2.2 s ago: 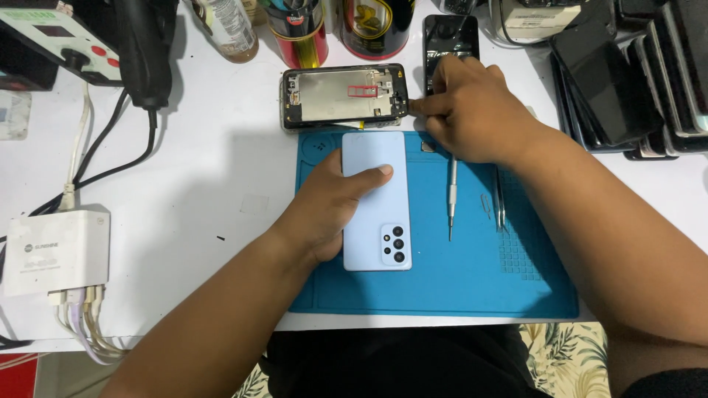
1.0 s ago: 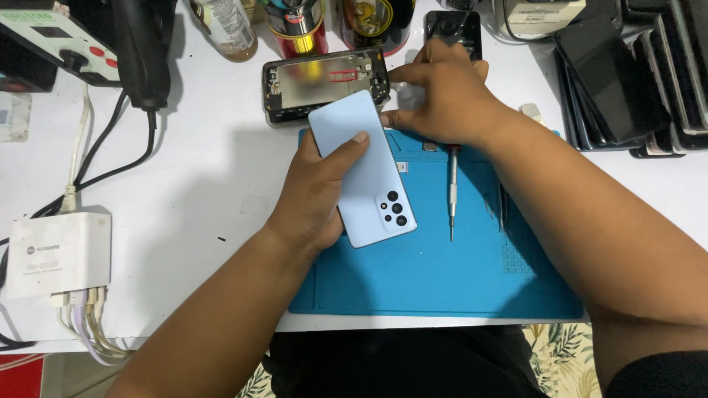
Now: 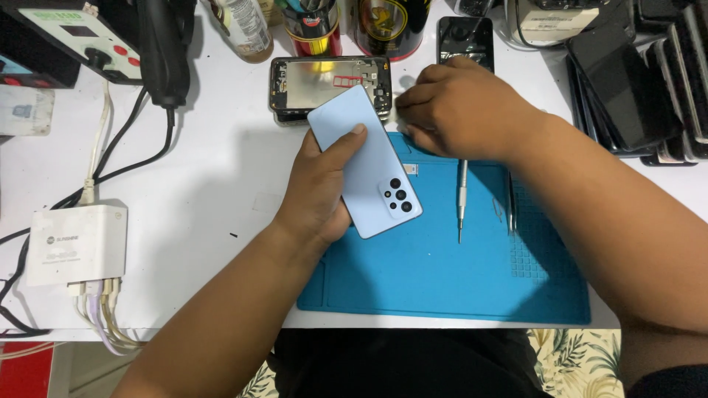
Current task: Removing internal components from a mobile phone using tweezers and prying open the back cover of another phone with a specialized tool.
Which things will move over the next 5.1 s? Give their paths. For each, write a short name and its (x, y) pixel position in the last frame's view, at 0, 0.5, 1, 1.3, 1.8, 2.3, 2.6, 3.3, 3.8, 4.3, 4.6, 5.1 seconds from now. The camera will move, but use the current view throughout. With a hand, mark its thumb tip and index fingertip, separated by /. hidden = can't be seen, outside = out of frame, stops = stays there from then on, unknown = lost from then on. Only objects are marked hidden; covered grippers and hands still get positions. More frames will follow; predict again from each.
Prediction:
light blue smartphone: (364, 161) (361, 162) (366, 168) (366, 169) (367, 169) (381, 192) (381, 192) (380, 191) (382, 194) (379, 194) (388, 198) (392, 200)
thin polygonal metal pry tool: (397, 108) (398, 107) (412, 100) (417, 107) (416, 113) (414, 114) (412, 120) (411, 117) (418, 116) (426, 115) (469, 90) (502, 128)
left hand: (362, 126)/(351, 111) (359, 128)/(348, 112) (364, 131)/(356, 115) (366, 132)/(355, 117) (368, 135)/(357, 121) (393, 159)/(383, 141) (392, 159)/(381, 141) (394, 161)/(381, 142) (393, 161)/(383, 140) (392, 162)/(383, 144) (399, 165)/(389, 150) (403, 164)/(399, 155)
right hand: (410, 129)/(404, 115) (410, 131)/(412, 113) (411, 127)/(404, 87) (417, 130)/(413, 100) (423, 126)/(427, 114) (422, 126)/(426, 123) (420, 123)/(429, 119) (415, 128)/(431, 119) (433, 140)/(428, 131) (430, 129)/(420, 124) (474, 76)/(489, 62) (504, 129)/(504, 115)

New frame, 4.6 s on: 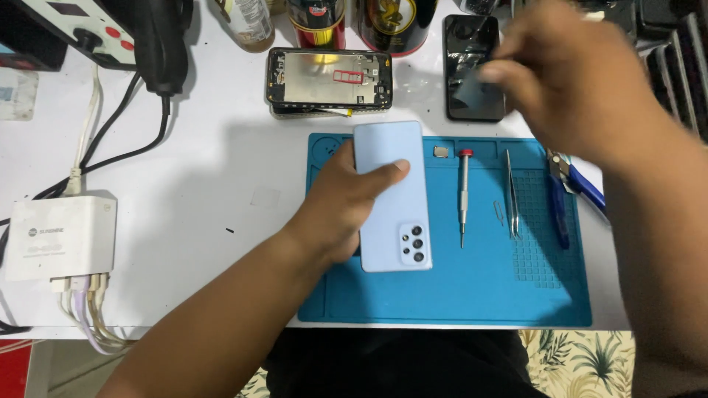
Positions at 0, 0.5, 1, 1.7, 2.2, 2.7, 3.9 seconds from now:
light blue smartphone: (393, 197) (398, 199) (410, 198) (416, 205) (415, 206) (409, 210) (417, 229)
thin polygonal metal pry tool: (479, 88) (510, 129) (479, 154) (477, 160) (475, 163) (468, 174) (490, 176)
left hand: (407, 163)/(394, 148) (411, 162)/(405, 153) (419, 165)/(412, 151) (428, 175)/(416, 158) (427, 178)/(415, 160) (428, 169)/(410, 159) (463, 207)/(416, 154)
right hand: (485, 74)/(501, 61) (512, 130)/(512, 115) (470, 169)/(476, 129) (461, 172)/(474, 128) (456, 176)/(472, 129) (449, 179)/(449, 149) (467, 173)/(471, 148)

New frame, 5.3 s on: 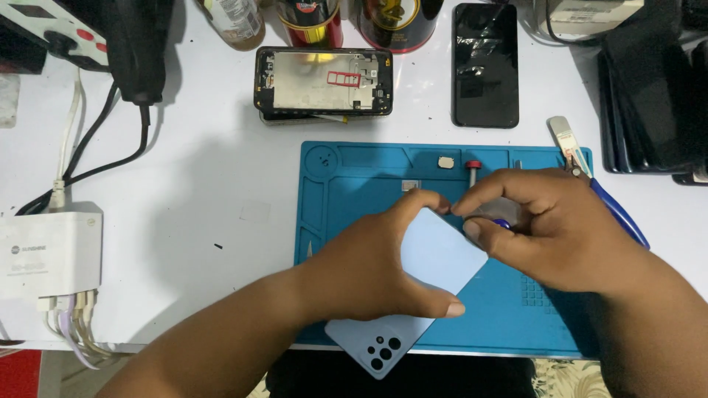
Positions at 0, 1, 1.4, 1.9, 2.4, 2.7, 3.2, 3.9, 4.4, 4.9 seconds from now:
light blue smartphone: (407, 292) (412, 297) (411, 296) (412, 271) (411, 270) (409, 277) (403, 283) (406, 281) (406, 279) (404, 273)
thin polygonal metal pry tool: (499, 220) (486, 219) (483, 216) (484, 184) (484, 175) (483, 176) (475, 184) (474, 181) (469, 186) (473, 188)
left hand: (455, 308)/(448, 208) (458, 319)/(452, 220) (459, 317)/(451, 220) (447, 230)/(432, 197) (434, 214)/(438, 171) (448, 232)/(442, 184) (456, 271)/(442, 192) (438, 235)/(429, 196) (434, 230)/(426, 196) (429, 219)/(421, 189)
right hand: (471, 225)/(458, 211) (457, 217)/(450, 205) (454, 215)/(449, 202) (476, 189)/(462, 155) (487, 177)/(480, 139) (478, 187)/(493, 143) (469, 201)/(484, 152) (474, 181)/(474, 158) (465, 188)/(469, 167) (470, 189)/(475, 166)

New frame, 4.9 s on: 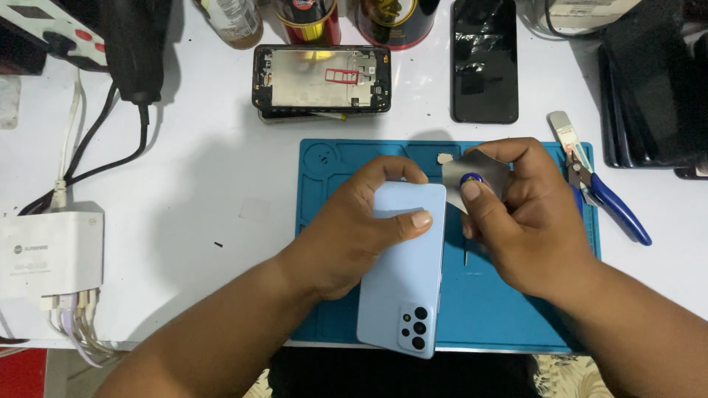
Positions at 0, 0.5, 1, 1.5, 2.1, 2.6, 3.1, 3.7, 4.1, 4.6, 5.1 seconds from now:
light blue smartphone: (403, 268) (405, 261) (404, 255) (407, 261) (406, 257) (401, 248) (397, 239) (391, 227) (392, 237) (394, 244) (387, 228)
thin polygonal metal pry tool: (472, 182) (477, 174) (465, 185) (465, 184) (466, 191) (461, 192) (459, 196) (450, 214) (472, 207) (456, 202) (445, 217)
left hand: (428, 214)/(420, 184) (427, 209)/(417, 179) (422, 204)/(409, 170) (427, 209)/(430, 176) (424, 206)/(425, 175) (416, 196)/(414, 165) (406, 185)/(400, 152) (395, 172)/(386, 140) (407, 173)/(395, 150) (418, 190)/(397, 164) (384, 155)/(374, 144)
right hand: (469, 183)/(474, 160) (474, 174)/(481, 156) (460, 191)/(461, 165) (461, 194)/(462, 167) (454, 193)/(450, 166) (448, 195)/(445, 167) (448, 200)/(442, 173) (439, 218)/(431, 195) (460, 207)/(444, 183) (443, 203)/(444, 169) (433, 220)/(428, 197)

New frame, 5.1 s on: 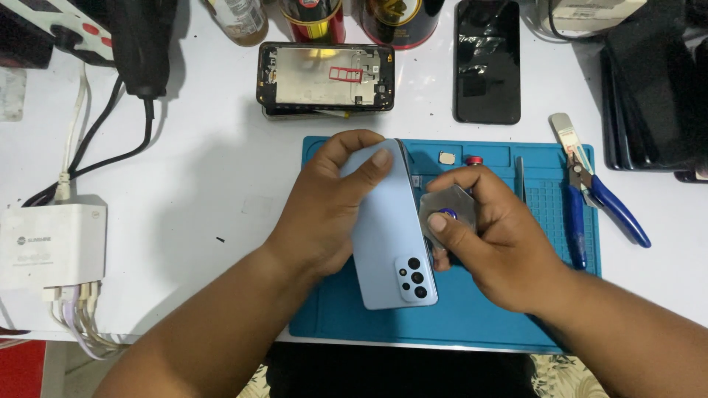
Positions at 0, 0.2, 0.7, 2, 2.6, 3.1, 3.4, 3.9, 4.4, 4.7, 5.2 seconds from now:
light blue smartphone: (389, 226) (386, 219) (374, 207) (436, 319) (435, 313) (425, 210) (391, 176) (343, 165) (343, 162) (343, 162) (348, 164)
thin polygonal metal pry tool: (447, 216) (446, 221) (444, 222) (500, 237) (515, 238) (581, 153) (532, 197) (454, 240) (447, 242) (446, 242) (457, 227)
left hand: (388, 153)/(378, 142) (377, 146)/(366, 133) (353, 134)/(343, 123) (457, 255)/(475, 319) (454, 257)/(492, 289) (392, 160)/(462, 163) (338, 155)/(419, 127) (282, 140)/(330, 100) (286, 137)/(327, 93) (289, 140)/(328, 92) (333, 151)/(337, 96)
right hand: (435, 219)/(431, 196) (432, 225)/(427, 205) (422, 237)/(423, 205) (491, 258)/(466, 247) (513, 256)/(485, 246) (556, 161)/(560, 123) (509, 202)/(503, 171) (446, 231)/(454, 215) (438, 234)/(450, 226) (439, 235)/(451, 224) (453, 214)/(470, 207)

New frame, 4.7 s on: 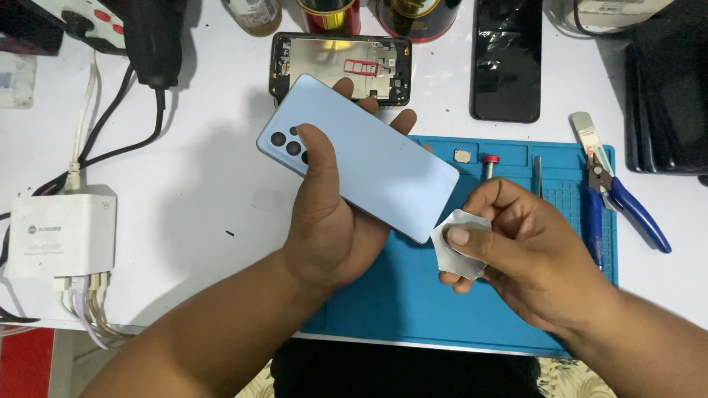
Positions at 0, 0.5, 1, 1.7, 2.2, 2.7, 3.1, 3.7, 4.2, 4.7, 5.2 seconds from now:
light blue smartphone: (358, 158) (364, 161) (370, 166) (373, 174) (374, 177) (381, 184) (386, 161) (374, 156) (378, 160) (383, 169) (396, 169)
thin polygonal metal pry tool: (461, 242) (472, 227) (469, 246) (473, 245) (491, 242) (504, 240) (497, 231) (485, 220) (492, 218) (507, 211) (503, 218)
left hand: (305, 135)/(344, 86) (350, 147)/(353, 89) (400, 183)/(386, 100) (396, 175)/(386, 103) (440, 246)/(394, 102) (452, 268)/(406, 97) (440, 234)/(412, 97) (420, 223)/(401, 102) (418, 226)/(411, 107) (422, 244)/(432, 110) (421, 232)/(444, 122)
right hand: (454, 235)/(466, 224) (469, 214)/(487, 207) (462, 223)/(463, 232) (471, 220)/(472, 230) (485, 213)/(485, 225) (489, 210)/(498, 224) (483, 199)/(483, 215) (479, 207)/(476, 219) (487, 202)/(488, 222) (495, 205)/(497, 220) (498, 204)/(510, 224)

